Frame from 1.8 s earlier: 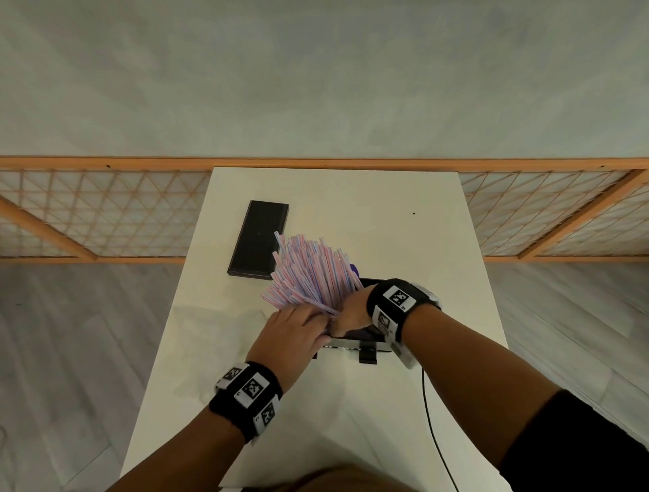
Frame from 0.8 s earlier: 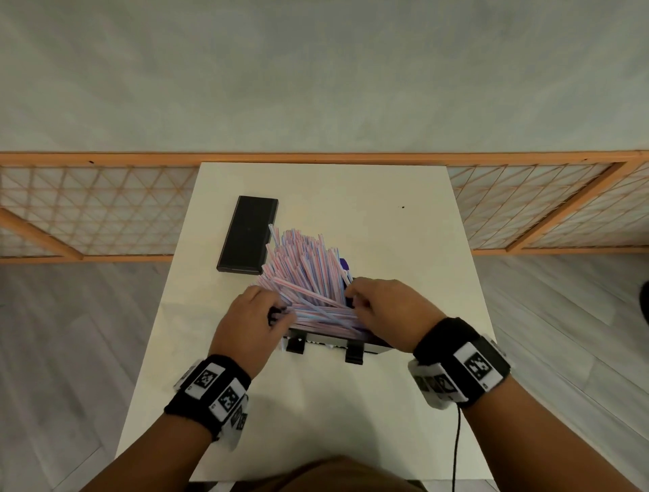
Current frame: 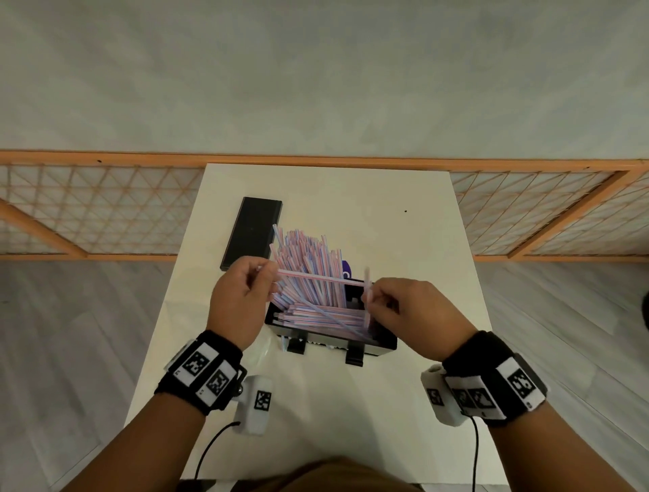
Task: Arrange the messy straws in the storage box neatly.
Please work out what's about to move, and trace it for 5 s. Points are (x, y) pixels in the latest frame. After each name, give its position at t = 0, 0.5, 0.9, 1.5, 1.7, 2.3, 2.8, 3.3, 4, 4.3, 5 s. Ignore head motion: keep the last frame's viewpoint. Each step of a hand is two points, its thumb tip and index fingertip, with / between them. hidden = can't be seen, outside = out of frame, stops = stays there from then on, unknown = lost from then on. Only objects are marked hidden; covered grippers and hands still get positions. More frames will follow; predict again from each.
pile of pink and blue striped straws: (310, 284) (302, 273) (309, 284) (307, 297) (306, 298) (304, 292) (306, 296) (311, 287) (297, 298) (297, 306) (305, 291)
black storage box: (333, 320) (333, 320) (331, 315) (341, 321) (340, 322) (350, 319) (341, 320) (341, 322) (341, 322) (333, 328) (341, 322)
handful of striped straws: hidden hidden hidden hidden hidden hidden hidden hidden (314, 279) (318, 251) hidden
left hand: (268, 265)/(273, 268) (279, 286)/(282, 288) (258, 283)/(254, 283) (284, 323)/(254, 305) (282, 316)/(243, 287) (316, 340)/(314, 329) (276, 299)/(249, 279) (306, 287)/(298, 278) (264, 343)/(256, 361) (292, 362)/(279, 381) (294, 354)/(291, 377)
right hand: (372, 303)/(373, 309) (312, 304)/(310, 295) (371, 315)/(378, 306) (354, 318)/(357, 316) (346, 316)/(354, 317) (334, 325)/(334, 324) (329, 322)/(342, 328) (306, 320)/(312, 297) (305, 284)/(320, 296) (310, 250)/(317, 262) (301, 331)/(306, 315)

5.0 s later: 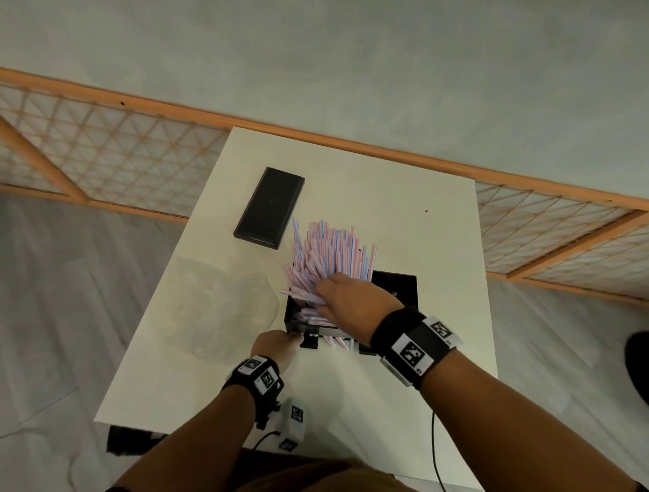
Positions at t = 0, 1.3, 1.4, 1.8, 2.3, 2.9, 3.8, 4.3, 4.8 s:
pile of pink and blue striped straws: (327, 269) (314, 299) (317, 296) (321, 285) (331, 281) (336, 275) (344, 276) stops
black storage box: (352, 307) (344, 321) (345, 319) (343, 312) (347, 313) (351, 311) (342, 309) stops
pair of striped straws: hidden (273, 380) (272, 376) (273, 371) (310, 343) hidden hidden hidden hidden
single pale striped straw: hidden hidden hidden hidden hidden hidden (326, 361) (330, 433) hidden
left hand: (299, 331)/(291, 353) (260, 403)/(249, 414) (262, 394)/(252, 406) (243, 403)/(242, 396) (242, 391)/(249, 389) (307, 299)/(313, 287) (319, 378)/(293, 390) (345, 377)/(320, 381) (319, 379)/(311, 376)
right hand: (317, 308)/(322, 293) (320, 339)/(334, 313) (315, 360)/(328, 315) (322, 340)/(337, 302) (360, 298)/(364, 287) (353, 318)/(350, 297) (364, 338)/(371, 335) stops

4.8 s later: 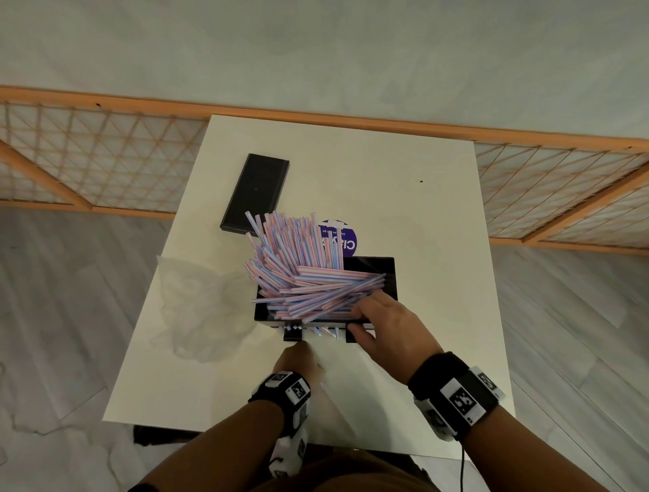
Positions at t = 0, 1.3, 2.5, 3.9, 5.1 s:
pile of pink and blue striped straws: (302, 267) (302, 267) (302, 267) (314, 249) (307, 242)
black storage box: (326, 295) (327, 287) (327, 281) stops
pair of striped straws: hidden hidden (348, 379) (334, 269) (337, 266)
left hand: (317, 365)/(311, 362) (346, 313)/(335, 322) (333, 423)/(320, 437) (270, 222)/(282, 241) (324, 313)/(320, 284)
right hand: (353, 325)/(358, 323) (357, 315)/(353, 320) (353, 306)/(353, 304) (383, 255)/(368, 246) (365, 249)/(365, 254)

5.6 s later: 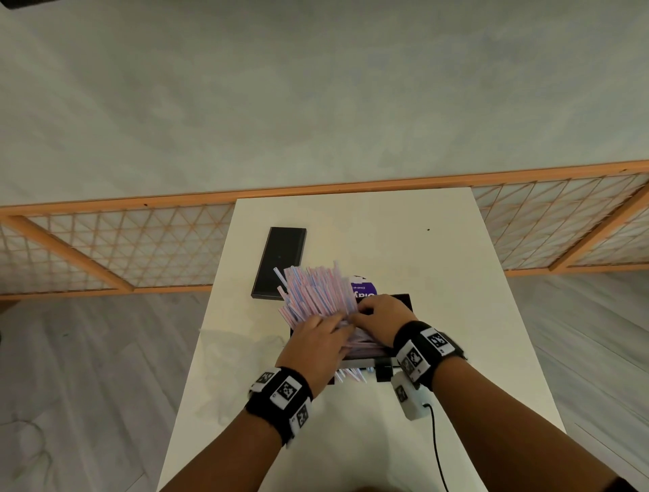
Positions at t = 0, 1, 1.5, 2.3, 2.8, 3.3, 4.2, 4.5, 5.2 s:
left hand: (350, 344)/(355, 322) (320, 341)/(309, 339) (332, 354)/(334, 334) (318, 342)/(311, 336) (292, 328)/(296, 324) (347, 352)/(344, 333) (326, 355)/(338, 329) (328, 349)/(327, 332) (318, 360)/(323, 345)
right hand: (349, 316)/(359, 324) (348, 324)/(353, 330) (336, 317)/(348, 324) (333, 327)/(343, 327) (338, 331)/(334, 316) (356, 379)/(355, 349) (359, 369)/(355, 339) (351, 353)/(348, 334) (335, 378)/(337, 354)

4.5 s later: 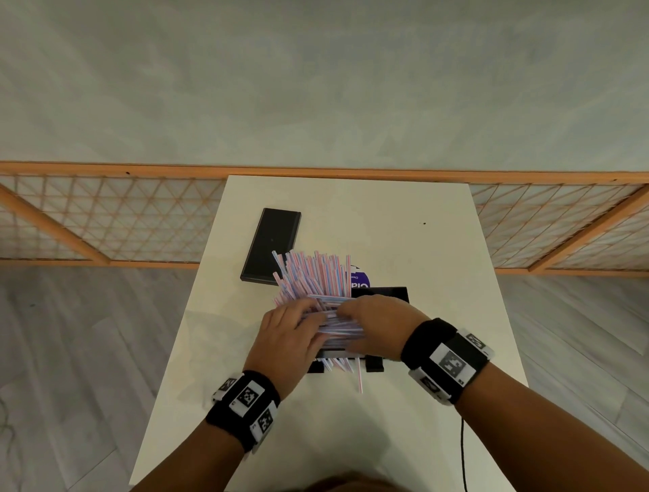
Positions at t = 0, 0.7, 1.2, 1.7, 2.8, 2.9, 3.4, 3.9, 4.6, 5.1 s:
pile of pink and blue striped straws: (318, 292) (318, 290) (324, 294) (324, 297) (327, 298) (328, 299) (334, 301) stops
black storage box: (349, 326) (349, 326) (349, 326) (349, 326) (349, 326) (349, 326) (362, 331) stops
small bunch of striped straws: hidden hidden hidden hidden hidden hidden (366, 380) (352, 372) (344, 374) (365, 406)
left hand: (322, 339)/(321, 322) (310, 349)/(316, 334) (318, 349)/(319, 328) (312, 336)/(312, 332) (334, 348)/(324, 313) (340, 354)/(331, 308) (346, 350)/(343, 350) (346, 350)/(343, 349) (347, 349)/(344, 348) (344, 349)/(342, 354)
right hand: (346, 344)/(344, 325) (327, 368)/(329, 344) (329, 366)/(332, 336) (345, 340)/(352, 330) (369, 316)/(366, 307) (366, 315)/(363, 310) (368, 393)/(370, 399) (347, 371)/(347, 381) (334, 370)/(337, 388) (375, 448)/(379, 467)

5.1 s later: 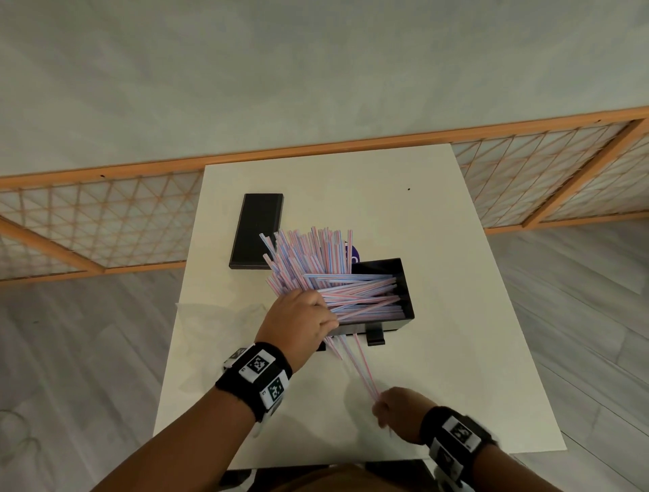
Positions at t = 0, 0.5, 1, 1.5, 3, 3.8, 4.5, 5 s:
small bunch of striped straws: (365, 373) (353, 286) hidden hidden hidden hidden hidden hidden
left hand: (334, 320)/(334, 325) (299, 287)/(305, 283) (283, 305)/(277, 271) (318, 319)/(295, 279) (332, 327)/(323, 301) (324, 326)/(317, 302) stops
right hand: (378, 410)/(383, 428) (387, 329)/(400, 335) (362, 287)/(364, 282) (353, 282)/(351, 277) (347, 339)/(350, 309) (350, 328)/(353, 300) (341, 343)/(346, 320) (353, 334)/(348, 305)

